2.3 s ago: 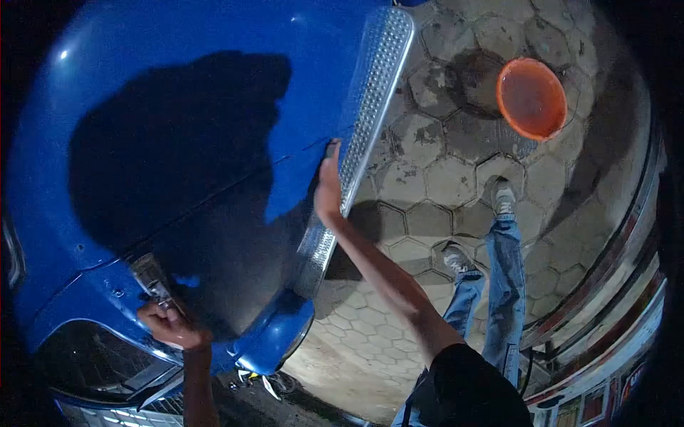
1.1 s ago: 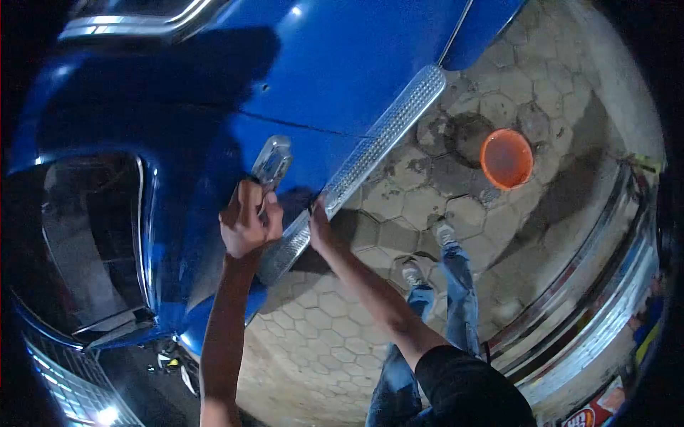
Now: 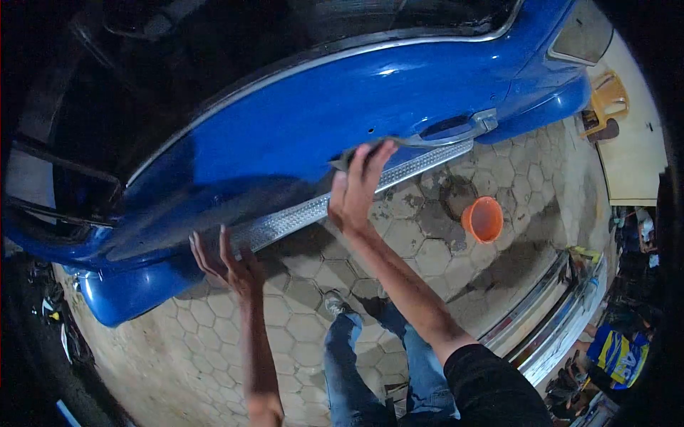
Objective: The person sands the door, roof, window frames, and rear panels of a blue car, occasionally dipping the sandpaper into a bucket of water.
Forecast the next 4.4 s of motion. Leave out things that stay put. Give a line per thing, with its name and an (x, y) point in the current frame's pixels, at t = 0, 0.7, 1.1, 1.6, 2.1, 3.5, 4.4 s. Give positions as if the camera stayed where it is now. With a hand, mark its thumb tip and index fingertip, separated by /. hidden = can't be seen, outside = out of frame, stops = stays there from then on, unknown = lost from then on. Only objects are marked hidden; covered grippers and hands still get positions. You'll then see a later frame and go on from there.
folded gray sandpaper: (361, 155) (319, 124) (245, 187) (316, 145) (398, 152) (296, 191) (266, 179)
left hand: (239, 243)/(218, 226) (227, 215)/(200, 206) (217, 229)/(189, 227) (215, 233)/(189, 229) (217, 232)/(193, 231) (247, 222)/(232, 220) (246, 243)/(238, 234)
right hand: (339, 173)/(364, 146) (294, 156)/(282, 133) (255, 211)/(231, 206) (310, 169)/(292, 150) (362, 161)/(377, 145) (298, 209)/(281, 204) (270, 197)/(253, 183)

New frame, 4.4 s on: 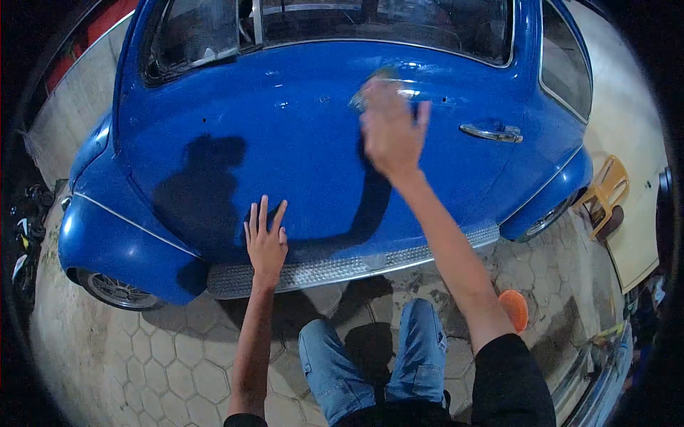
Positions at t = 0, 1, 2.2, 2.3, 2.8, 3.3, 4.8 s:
folded gray sandpaper: (378, 90) (260, 172) (411, 92) (405, 116) (480, 89) (374, 84) (277, 201)
left hand: (281, 229)/(284, 204) (279, 237)/(279, 203) (317, 118)/(311, 81) (325, 113)/(319, 81) (323, 113)/(329, 92) (322, 112)/(325, 89) (308, 411)/(307, 412)
right hand: (367, 118)/(367, 89) (278, 197)/(255, 177) (385, 113)/(403, 82) (385, 141)/(400, 110) (440, 81)/(479, 78) (354, 125)/(371, 79) (295, 225)/(274, 205)

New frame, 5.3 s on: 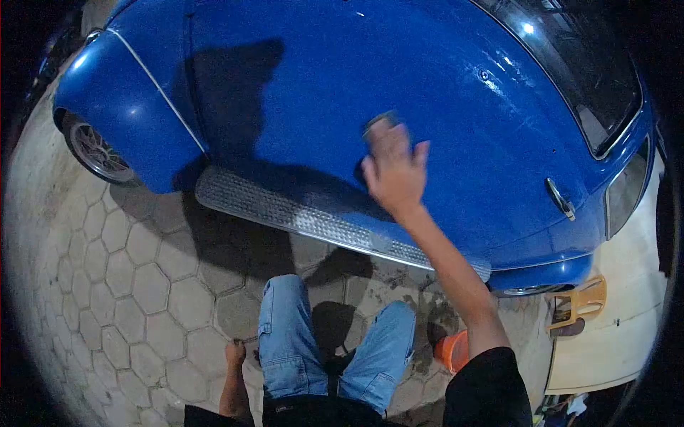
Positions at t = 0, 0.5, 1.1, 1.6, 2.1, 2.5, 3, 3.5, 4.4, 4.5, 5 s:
folded gray sandpaper: (383, 128) (297, 154) (249, 126) (225, 129) (295, 186) (487, 231) (500, 236) (557, 209) (638, 158) (632, 166) (649, 194)
left hand: (242, 341)/(239, 340) (255, 283)/(257, 282) (247, 371)/(251, 372) (245, 359)/(248, 360) (241, 357)/(243, 358) (249, 349)/(252, 354) (272, 330)/(270, 337) (359, 280)/(348, 295) unknown
right hand: (371, 162)/(374, 129) (306, 185)/(292, 154) (255, 155)/(247, 119) (233, 153)/(216, 126) (307, 199)/(287, 186) (474, 225)/(495, 224) (506, 230)/(503, 237) (578, 208)/(557, 189) (638, 154)/(639, 153) (633, 164)/(634, 159) (649, 191)/(649, 185)

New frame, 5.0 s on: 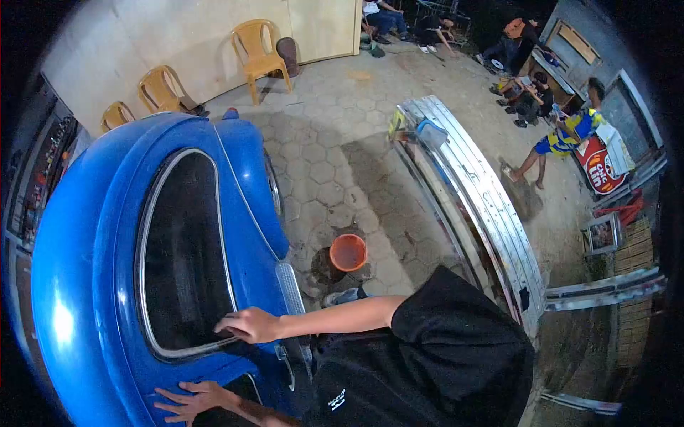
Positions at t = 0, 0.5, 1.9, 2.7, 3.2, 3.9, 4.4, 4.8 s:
folded gray sandpaper: (228, 328) outside outside outside outside outside outside outside
left hand: (177, 384)/(154, 388) outside outside outside outside outside outside outside
right hand: (231, 338)/(216, 331) outside outside outside outside outside outside outside

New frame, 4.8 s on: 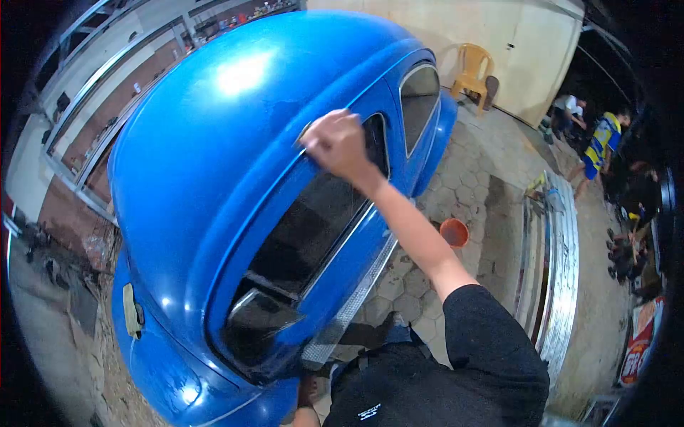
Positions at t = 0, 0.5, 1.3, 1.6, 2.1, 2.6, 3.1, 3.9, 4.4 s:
folded gray sandpaper: (306, 136) (336, 113) (417, 47) (424, 45) (397, 58) (342, 142) (341, 139) (297, 165) (315, 146)
left hand: (304, 375)/(312, 373) (355, 335)/(359, 335) (397, 240)/(398, 243) (414, 276)/(416, 279) (413, 241)/(410, 238) (437, 307)/(441, 306) (401, 340)/(406, 338) (398, 348)/(402, 346) (355, 372)/(358, 369)
right hand: (308, 140)/(310, 140) (338, 119)/(342, 117) (419, 46)/(418, 47) (425, 45)/(424, 47) (402, 63)/(402, 59) (358, 151)/(344, 148) (340, 143)/(332, 137) (302, 176)/(297, 169) (313, 155)/(318, 153)

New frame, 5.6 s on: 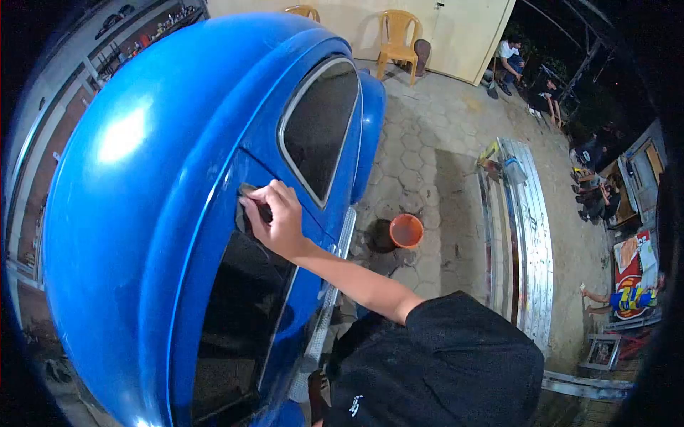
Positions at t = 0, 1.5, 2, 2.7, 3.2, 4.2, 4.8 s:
folded gray sandpaper: (248, 193) (203, 269) (201, 256) (248, 189) (267, 201) (219, 247) (183, 415)
left hand: (312, 371)/(317, 369) (308, 380)/(312, 376) (314, 408)/(318, 404) (329, 392)/(333, 389) (309, 346)/(316, 343) (356, 381)/(356, 377) (379, 389)/(381, 385)
right hand: (244, 194)/(250, 192) (204, 268)/(210, 268) (197, 254)/(208, 254) (250, 191)/(254, 191) (262, 209)/(262, 207) (225, 247)/(218, 252) (188, 411)/(186, 418)

